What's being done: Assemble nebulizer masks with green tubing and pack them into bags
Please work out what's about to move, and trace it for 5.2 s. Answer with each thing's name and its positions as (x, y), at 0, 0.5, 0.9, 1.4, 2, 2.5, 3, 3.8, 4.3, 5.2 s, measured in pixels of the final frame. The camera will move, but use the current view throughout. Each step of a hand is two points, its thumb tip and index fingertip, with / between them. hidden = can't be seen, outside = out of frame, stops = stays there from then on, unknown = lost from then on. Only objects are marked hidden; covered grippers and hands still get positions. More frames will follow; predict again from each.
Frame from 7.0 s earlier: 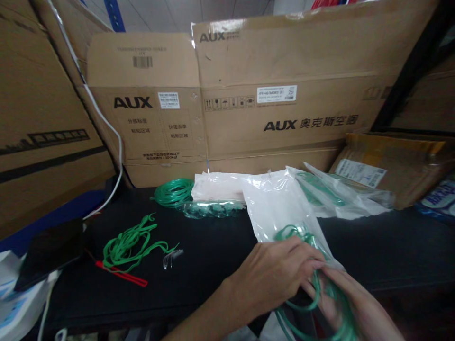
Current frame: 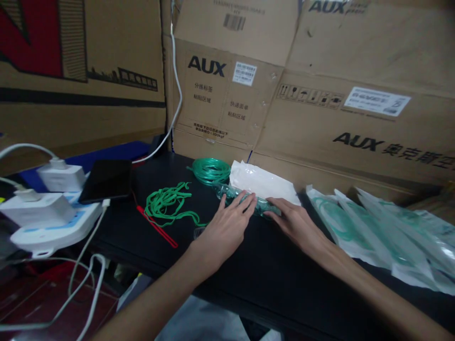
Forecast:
clear green nebulizer mask: (269, 207) (272, 210) (286, 225) (269, 256) (268, 260) (269, 255) (276, 253) (275, 256) (280, 256) (283, 259)
small metal nose clip: hidden hidden hidden hidden (211, 232) (227, 247) (258, 246) (268, 248) (267, 251) (266, 257)
left hand: (237, 219)/(258, 201) (239, 219)/(260, 203) (239, 218)/(261, 200) (210, 216)/(210, 223) (207, 229)/(202, 233) (222, 244)/(227, 242) (251, 238)/(255, 246) (260, 249)/(267, 252) (261, 240)/(264, 249) (267, 249)/(263, 248)
right hand: (268, 212)/(262, 202) (273, 212)/(267, 204) (287, 225)/(282, 218) (271, 262)/(258, 244) (269, 267)/(258, 244) (268, 263)/(258, 243) (268, 256)/(261, 243) (268, 260)/(258, 246) (272, 261)/(262, 250) (272, 267)/(268, 263)

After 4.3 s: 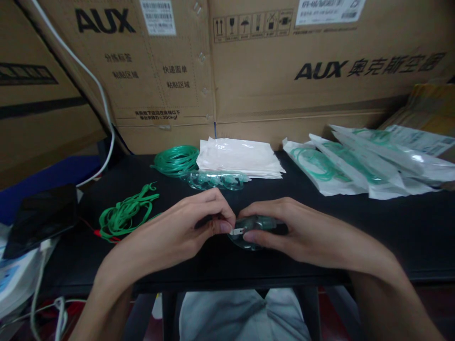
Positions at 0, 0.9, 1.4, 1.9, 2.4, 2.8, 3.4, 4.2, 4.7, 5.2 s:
clear green nebulizer mask: (252, 230) (254, 233) (257, 214) (258, 212) (264, 199) (253, 187) (253, 182) (258, 196) (254, 194) (251, 196)
small metal nose clip: (237, 231) (236, 239) (238, 211) (238, 210) (243, 173) (236, 170) (239, 175) (243, 184) (245, 186) (241, 193)
left hand: (229, 222)/(233, 230) (235, 230)/(232, 230) (236, 206)/(236, 202) (237, 204)/(235, 196) (240, 180)/(238, 190) (241, 175)/(234, 195) (243, 177)/(228, 194) (248, 189)/(234, 191) (244, 198)/(234, 200) (247, 202)/(238, 203)
right hand: (244, 240)/(235, 230) (243, 247)/(240, 243) (241, 218)/(237, 216) (245, 219)/(240, 214) (252, 198)/(243, 192) (246, 193)/(233, 177) (253, 194)/(247, 165) (256, 184)/(254, 188) (255, 190)/(247, 194) (246, 195)/(240, 197)

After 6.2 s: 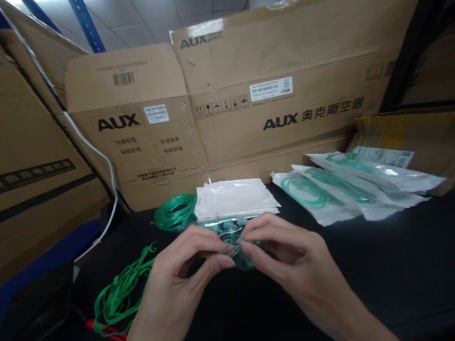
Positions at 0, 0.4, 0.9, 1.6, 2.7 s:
clear green nebulizer mask: (243, 252) (242, 253) (245, 257) (248, 261) (254, 270)
left hand: (229, 256)/(230, 259) (227, 253)/(230, 257) (230, 254)/(232, 262) (230, 251)/(233, 264) (235, 258)/(239, 268)
right hand: (240, 247)/(238, 253) (242, 251)/(235, 260) (244, 258)/(236, 260) (241, 256)/(239, 258) (248, 255)/(244, 260)

